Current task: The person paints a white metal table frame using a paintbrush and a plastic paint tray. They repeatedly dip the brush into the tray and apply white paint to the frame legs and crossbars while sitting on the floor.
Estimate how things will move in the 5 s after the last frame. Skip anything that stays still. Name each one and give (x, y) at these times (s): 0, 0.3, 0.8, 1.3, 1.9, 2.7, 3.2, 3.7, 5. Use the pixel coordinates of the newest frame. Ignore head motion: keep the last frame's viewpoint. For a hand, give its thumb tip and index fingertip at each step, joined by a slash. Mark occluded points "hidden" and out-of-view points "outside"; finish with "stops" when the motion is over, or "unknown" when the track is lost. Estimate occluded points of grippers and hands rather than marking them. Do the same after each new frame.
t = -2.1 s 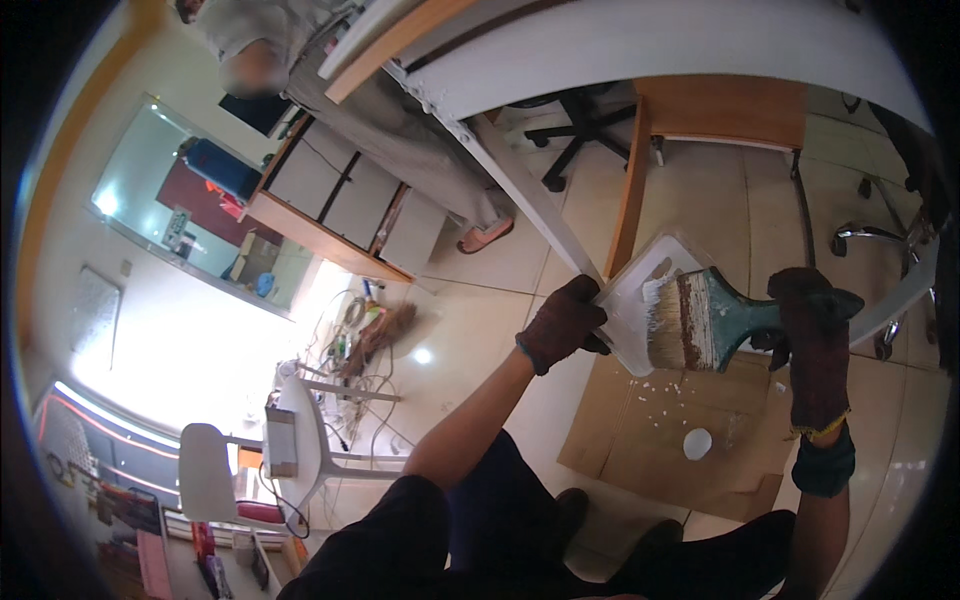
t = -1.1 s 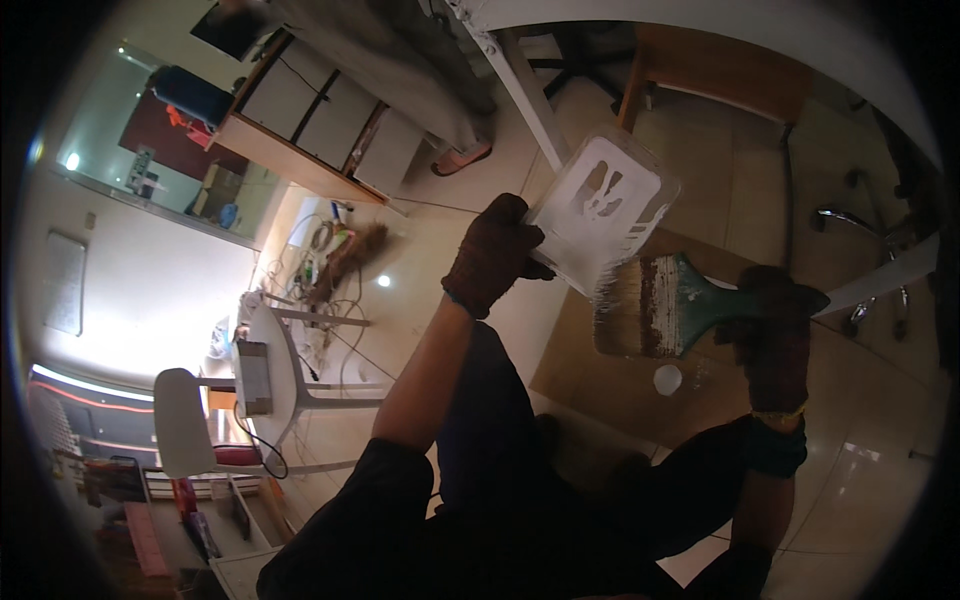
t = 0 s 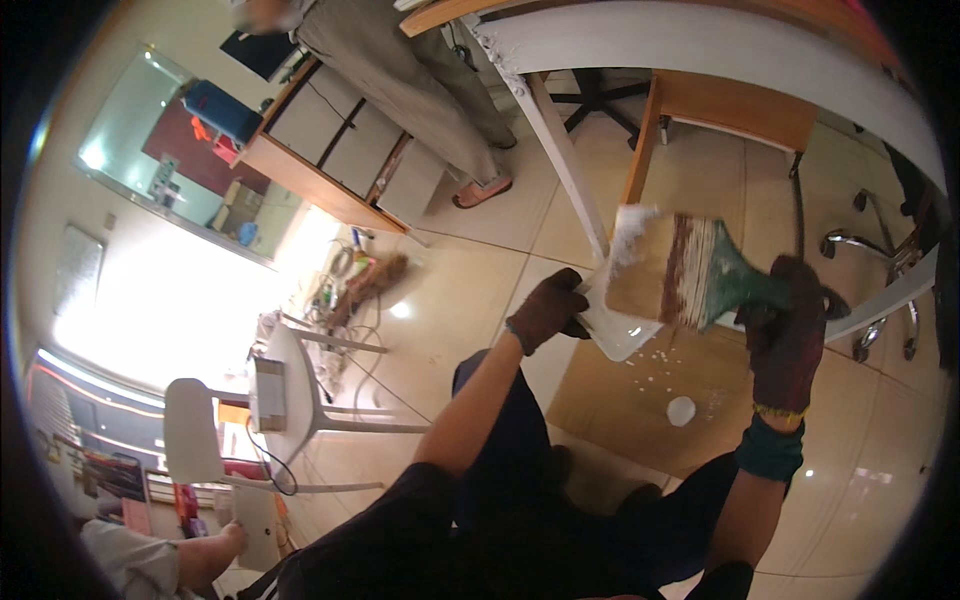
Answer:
wide paintbrush with green handle: (720, 274) (678, 179) (628, 142) (627, 165) (633, 159) (642, 174) (628, 177) (611, 156) (576, 180)
clear plastic paint tray: (622, 307) (633, 318) (633, 325) (631, 327) (632, 330) (632, 334) (616, 344) (605, 351) (608, 358)
left hand: (588, 301)/(587, 293) (588, 321)/(586, 310) (584, 330)/(586, 314) (590, 325)/(589, 317) (592, 327)/(591, 318) (591, 330)/(592, 318) (587, 334)/(586, 317) (581, 336)/(579, 319) (600, 335)/(602, 321)
right hand: (796, 275)/(776, 268) (711, 218)/(729, 182) (686, 173)/(691, 143) (690, 186)/(693, 156) (721, 185)/(706, 159) (710, 201)/(707, 173) (698, 208)/(696, 174) (685, 173)/(677, 151) (675, 210)/(688, 178)

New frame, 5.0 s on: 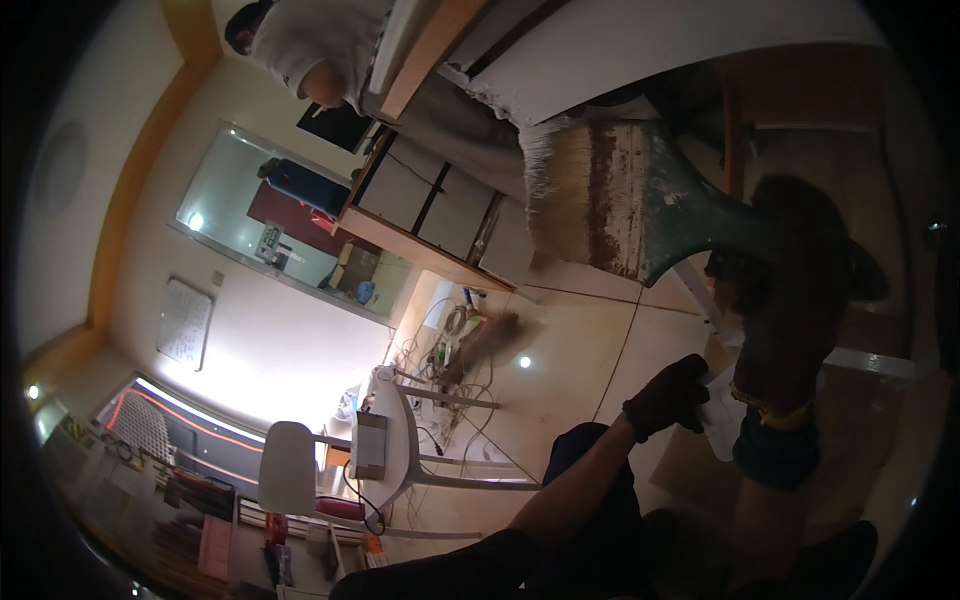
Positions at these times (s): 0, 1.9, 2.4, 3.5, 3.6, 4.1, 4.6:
wide paintbrush with green handle: (667, 207) (767, 311) (781, 314) (630, 251) (626, 254) (585, 245) (539, 294)
clear plastic paint tray: (726, 411) (754, 384) (694, 360) (661, 338) (664, 341) (671, 345) (632, 321)
left hand: (718, 385)/(722, 367) (699, 393)/(700, 374) (636, 335)/(646, 321) (628, 300)/(644, 294) (630, 303)/(647, 296) (636, 302)/(652, 295) (605, 287)/(619, 285)
right hand: (789, 231)/(800, 184) (837, 387)/(854, 351) (862, 456)/(887, 395) (427, 403)/(633, 435) (393, 414)/(608, 471) (398, 380)/(549, 417) (492, 486)/(455, 402)

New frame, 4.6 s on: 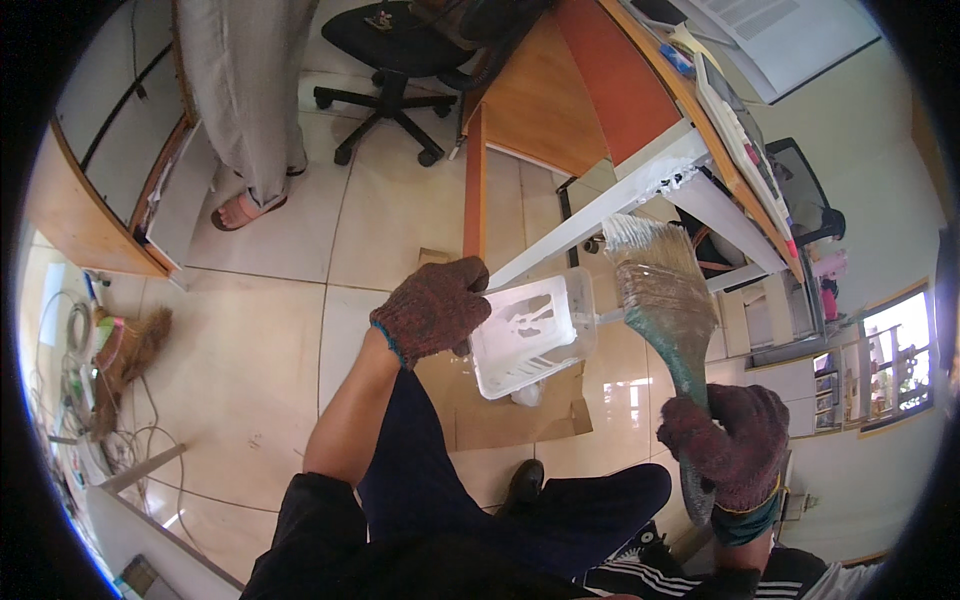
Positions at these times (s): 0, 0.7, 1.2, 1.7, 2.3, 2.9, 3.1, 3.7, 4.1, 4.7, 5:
wide paintbrush with green handle: (675, 330) (649, 371) (626, 371) (596, 381) (588, 392) (580, 387) (582, 391) (661, 306) (680, 272) stops
clear plastic paint tray: (531, 331) (537, 358) (546, 351) (542, 343) (525, 341) (525, 341) (528, 345) (544, 319) (540, 319) (531, 329) (528, 328)
left hand: (479, 305)/(475, 301) (492, 334)/(487, 326) (505, 341)/(498, 332) (507, 337)/(496, 327) (483, 336)/(481, 324) (485, 339)/(478, 329) (483, 337)/(478, 329) (483, 307)/(473, 299) (474, 309)/(467, 300) (472, 319)/(462, 303) (471, 320)/(461, 305)
right hand: (675, 434)/(674, 409) (631, 478)/(642, 442) (626, 435)/(636, 418) (611, 424)/(614, 410) (602, 434)/(602, 423) (602, 427)/(595, 430) (601, 436)/(600, 431) (655, 399)/(687, 364) (672, 380)/(680, 362) (675, 390)/(678, 370) (672, 384)/(672, 364)

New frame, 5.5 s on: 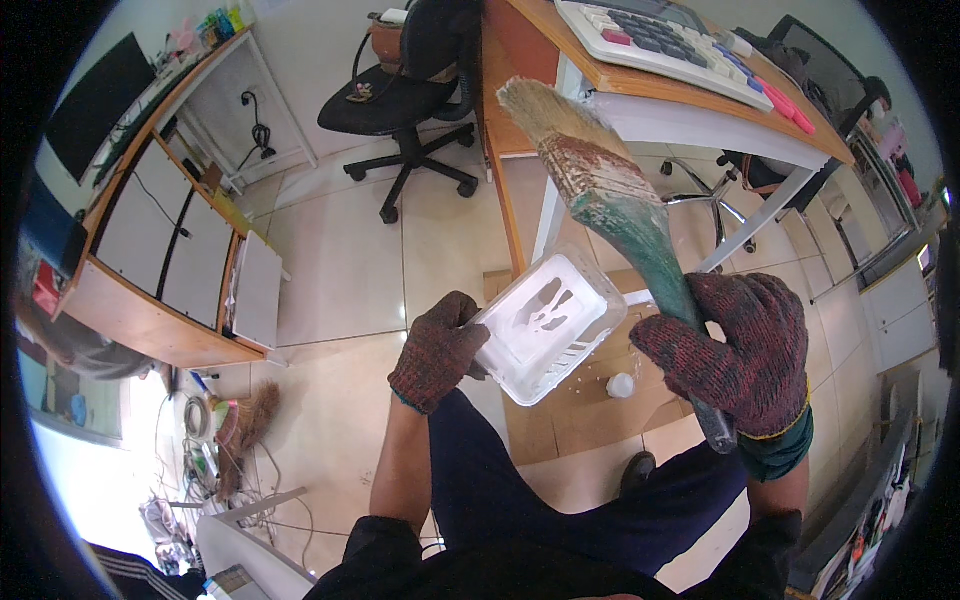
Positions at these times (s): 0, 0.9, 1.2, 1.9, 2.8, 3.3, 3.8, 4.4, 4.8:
wide paintbrush with green handle: (621, 219) (603, 207) (592, 217) (572, 210) (588, 174) (577, 197) (675, 366) (689, 353) (701, 356)
clear plastic paint tray: (547, 325) (544, 328) (546, 327) (548, 336) (544, 341) (548, 336) (595, 370) (595, 362) (598, 371)
left hand: (484, 334)/(478, 322) (482, 336)/(478, 324) (484, 335)/(480, 324) (490, 340)/(483, 331) (484, 347)/(477, 336) (490, 341)/(485, 335) (558, 347)/(554, 341) (560, 345)/(559, 341) (566, 354)/(566, 351)
right hand: (668, 354)/(640, 331) (645, 349)/(613, 318) (640, 354)/(608, 324) (612, 352)/(577, 288) (605, 356)/(580, 294) (601, 362)/(579, 305) (705, 406)/(712, 415) (747, 362)/(735, 349) (751, 372)/(749, 359)

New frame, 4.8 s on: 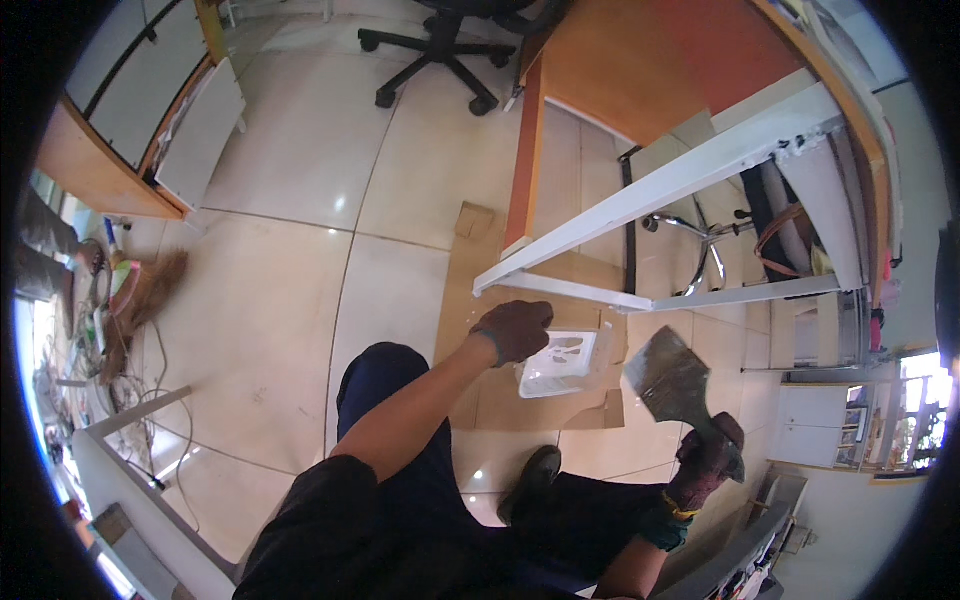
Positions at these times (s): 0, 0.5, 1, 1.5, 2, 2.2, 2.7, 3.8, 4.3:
wide paintbrush with green handle: (681, 393) (714, 392) (670, 328) (580, 266) (608, 266) (565, 261) (599, 264) (640, 280) (612, 275)
clear plastic paint tray: (564, 361) (572, 383) (556, 384) (554, 403) (553, 408) (551, 406) (552, 408) (563, 408) (561, 406)
left hand: (537, 331)/(535, 326) (541, 367)/(536, 357) (521, 377)/(516, 366) (513, 400)/(506, 388) (515, 406)/(508, 397) (515, 406)/(507, 397) (515, 406)/(507, 398) (531, 404)/(523, 393) (527, 401)/(521, 393)
right hand: (726, 431)/(721, 416) (756, 414)/(752, 403) (711, 330)/(700, 320) (613, 267)/(602, 258) (633, 262)/(626, 263) (597, 254)/(587, 253) (628, 257)/(618, 261) (637, 281)/(645, 271) (623, 268)/(619, 262)

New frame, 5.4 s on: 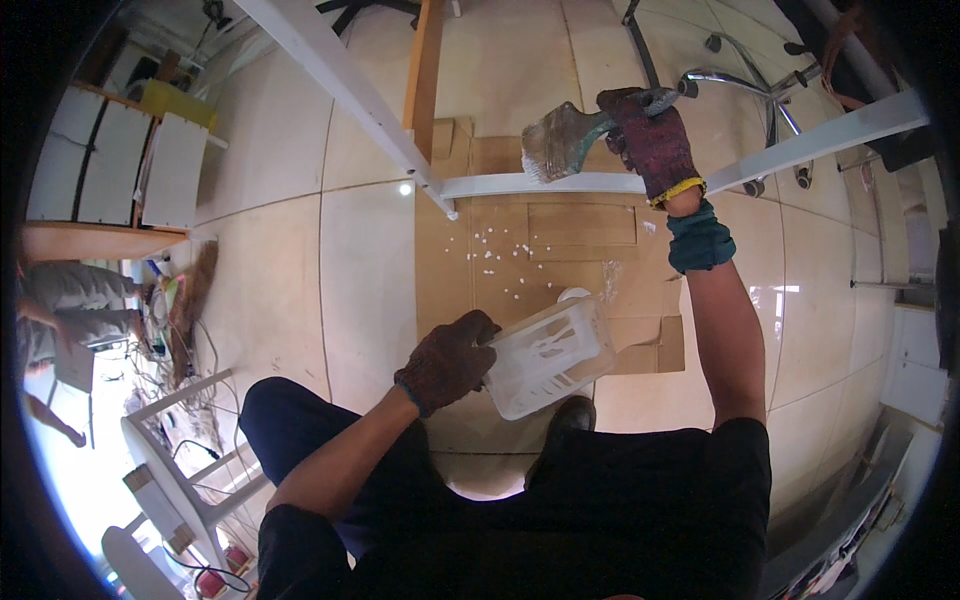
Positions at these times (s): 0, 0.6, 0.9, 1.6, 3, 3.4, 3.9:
wide paintbrush with green handle: (582, 132) (633, 129) (645, 146) (670, 143) hidden hidden (595, 160)
clear plastic paint tray: (549, 357) (548, 358) (549, 358) (524, 333) (470, 329) (526, 333) (496, 335)
left hand: (489, 350)/(485, 338) (489, 352)/(487, 338) (493, 353)/(489, 342) (459, 327)/(456, 310) (415, 347)/(418, 322) (461, 337)/(465, 306) (432, 325)/(428, 308)
right hand: (608, 101)/(607, 113) (657, 107)/(652, 110) (660, 121)/(661, 126) (671, 120)/(681, 119) (603, 148)/(606, 133) (660, 157)/(671, 139) (612, 169)/(624, 161)

